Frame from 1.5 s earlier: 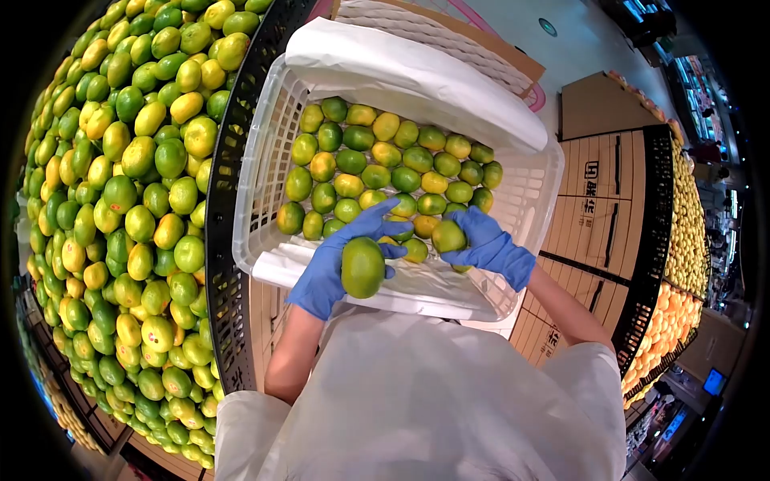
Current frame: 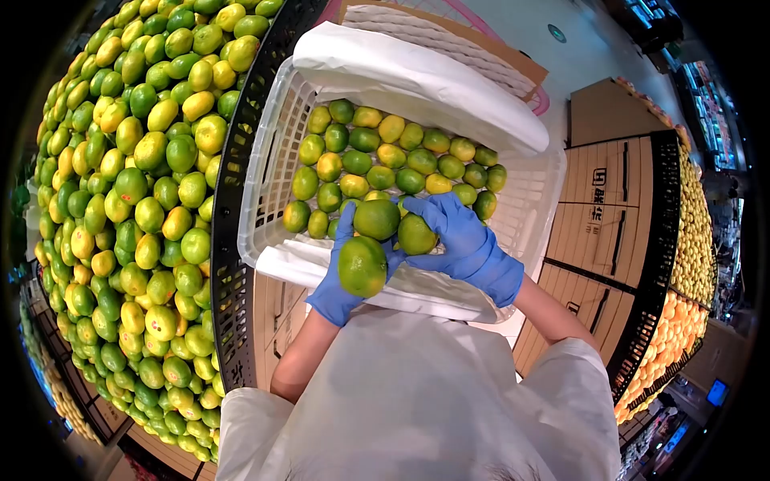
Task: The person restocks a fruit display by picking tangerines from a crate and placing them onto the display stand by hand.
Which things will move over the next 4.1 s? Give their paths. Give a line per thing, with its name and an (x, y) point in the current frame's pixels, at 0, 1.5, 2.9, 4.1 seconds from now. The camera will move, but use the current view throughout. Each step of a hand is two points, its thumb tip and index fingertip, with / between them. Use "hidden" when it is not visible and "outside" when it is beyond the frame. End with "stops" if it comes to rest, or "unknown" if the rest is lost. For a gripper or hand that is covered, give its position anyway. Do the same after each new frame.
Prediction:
large green-yellow tangerine: (362, 266) (293, 293) (305, 342) (204, 469)
green tangerine: (377, 219) (285, 239) (282, 295) (178, 455)
olive-green tangerine: (416, 233) (331, 228) (321, 268) (177, 434)
green tangerine: hidden hidden (425, 233) (98, 392)
left hand: (396, 251)/(374, 201) (256, 242)/(298, 210) (250, 304)/(280, 263) (180, 460)/(164, 441)
right hand: (411, 259)/(407, 201) (400, 253)/(398, 239) (430, 219)/(407, 217) (100, 411)/(95, 391)

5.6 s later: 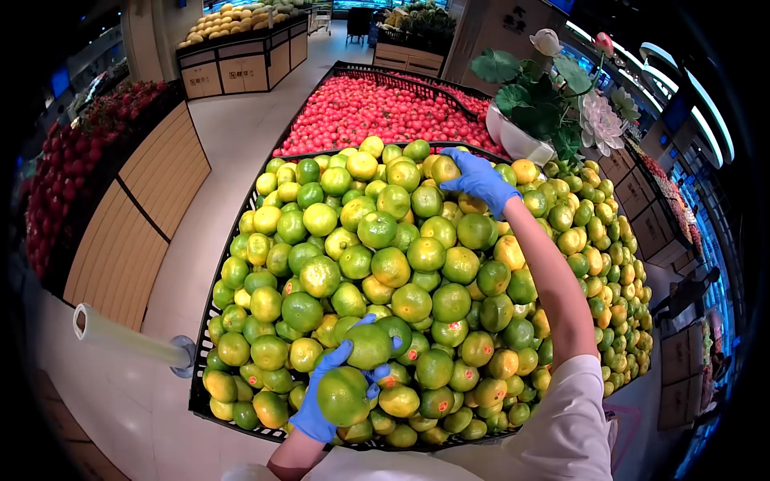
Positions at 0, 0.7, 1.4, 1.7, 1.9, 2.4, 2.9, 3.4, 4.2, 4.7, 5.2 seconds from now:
large green-yellow tangerine: (344, 396) (358, 386) (329, 386) (324, 370) (334, 363) (332, 338) (327, 190) (337, 187) (345, 183) (339, 187) hidden
green tangerine: (367, 345) (373, 333) (373, 297) (375, 304) (375, 302) (375, 302) (375, 302) (375, 302) (375, 302) (375, 302) hidden
olive-green tangerine: (446, 170) (401, 175) (401, 175) (401, 175) (401, 175) (401, 175) (401, 175) (401, 175) (401, 175) (401, 175) hidden
left hand: (340, 340)/(368, 318) (343, 320)/(385, 327) (302, 360)/(336, 359) (291, 358)/(320, 344) (298, 353)/(327, 336) (301, 327)/(333, 311) (342, 213)/(329, 165) (342, 201)/(342, 162) (343, 171)/(332, 168) (335, 172)/(332, 159) (488, 308)/(500, 300)
right hand: (443, 185)/(444, 150) (380, 367)/(352, 316) (368, 324)/(359, 281) (376, 333)/(352, 293) (364, 352)/(349, 298) (347, 373)/(335, 313) (369, 333)/(368, 295) (393, 335)/(392, 299) (396, 345)/(394, 314) (411, 357)/(410, 328) (511, 440)/(513, 427)

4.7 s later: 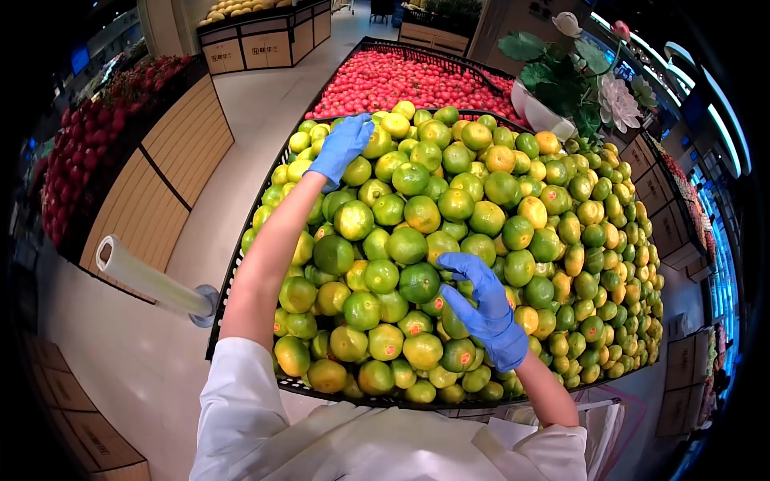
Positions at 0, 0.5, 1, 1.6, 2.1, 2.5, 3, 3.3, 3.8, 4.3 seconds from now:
orange-green tangerine: hidden hidden hidden outside outside outside (530, 479) outside outside outside
green tangerine with yellow patch: hidden hidden hidden (505, 477) (505, 477) hidden hidden hidden outside (520, 470)
left hand: (372, 126)/(368, 116) (522, 218)/(530, 221) (594, 458)/(594, 454) (552, 471)/(550, 471) (553, 467)/(550, 466) (551, 478)/(548, 478) (545, 463)/(544, 470) (542, 470)/(541, 475) outside (546, 472)/(538, 477)
right hand: (443, 291)/(444, 259) (531, 396)/(533, 382) outside outside outside outside (493, 467)/(501, 463) (494, 465)/(497, 460) outside (499, 461)/(509, 450)

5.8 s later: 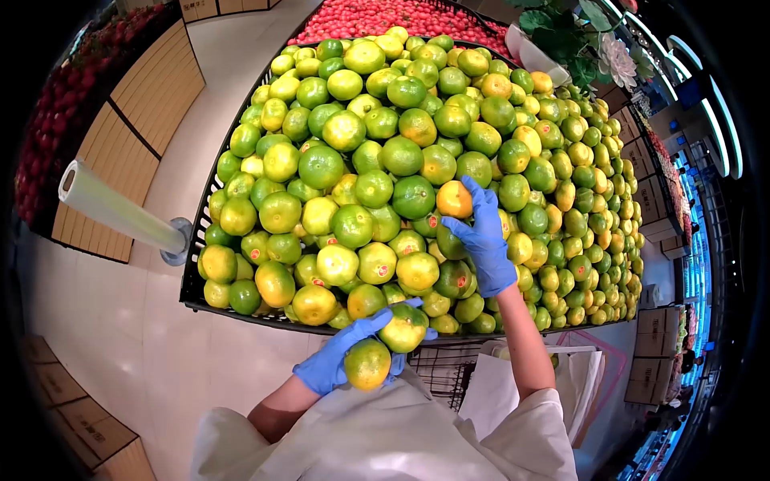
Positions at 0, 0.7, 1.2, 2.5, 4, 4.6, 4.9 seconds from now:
orange-green tangerine: (367, 363) (379, 349) (365, 339) (372, 270) (357, 156) hidden hidden
green tangerine with yellow patch: (402, 327) (415, 264) (400, 236) stops
left hand: (385, 312)/(417, 314) (378, 277)/(427, 303) (360, 284)/(396, 289) (392, 295)/(346, 254) (362, 187)/(346, 137) (530, 407)/(540, 401) (535, 419)/(537, 413)
right hand: (444, 222)/(465, 180) (428, 264)/(414, 246) (408, 243)/(411, 232) (384, 264)/(367, 256) (463, 313)/(447, 308) (535, 444)/(528, 441) (503, 431)/(516, 424)

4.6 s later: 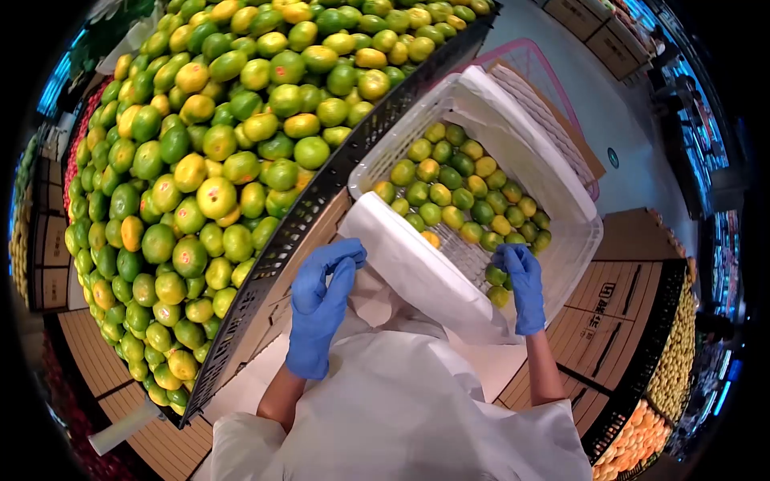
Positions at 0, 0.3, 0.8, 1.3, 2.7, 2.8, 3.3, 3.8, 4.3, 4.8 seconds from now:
half-green half-yellow tangerine: (470, 232) (470, 232) (468, 227) (486, 276) (409, 316) (397, 321) (320, 330) (218, 349) (192, 345) (202, 324)
light green tangerine: hidden hidden hidden (521, 257) (417, 267) (403, 272) (319, 277) (211, 302) (178, 303) (194, 277)
yellow tangerine: (452, 218) (452, 218) (452, 218) (452, 218) (448, 215) (451, 217) (477, 224) (288, 225) (249, 217) (244, 221)
left hand: (349, 268)/(354, 249) (420, 250)/(423, 237) (456, 253)/(457, 240) (477, 253)/(490, 251) (387, 265)/(417, 253) (373, 271)/(404, 256) (283, 274)/(326, 251) (184, 306)/(226, 277) (160, 311)/(186, 284) (172, 284)/(202, 266)
right hand: (508, 248)/(499, 251) (482, 251)/(486, 231) (469, 233)/(468, 227) (515, 258)/(511, 229) (441, 225)/(453, 201) (444, 225)/(456, 203) (499, 198)/(457, 205) (283, 219)/(293, 202) (245, 231)/(251, 196) (235, 223)/(244, 188)

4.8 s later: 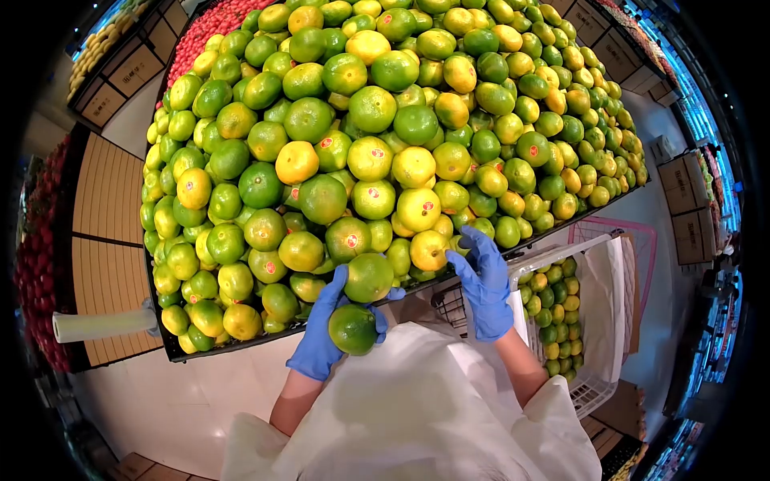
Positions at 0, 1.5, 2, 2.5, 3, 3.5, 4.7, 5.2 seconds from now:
half-green half-yellow tangerine: (353, 328) (340, 314) (341, 304) (389, 238) (389, 243) stops
green tangerine: hidden hidden hidden hidden hidden hidden (571, 353) (542, 370)
left hand: (336, 265)/(380, 269) (307, 296)/(346, 293) (305, 293)/(347, 289) (385, 294)/(371, 268) (386, 296)/(364, 260) (403, 329)/(410, 310) (563, 344)/(560, 334) (549, 345)/(555, 353)
right hand: (444, 258)/(465, 231) (369, 304)/(372, 262) (378, 318)/(379, 273) (379, 263)/(386, 211) (383, 267)/(390, 218) (574, 344)/(578, 339) (569, 366)/(584, 344) (539, 317)/(546, 301)

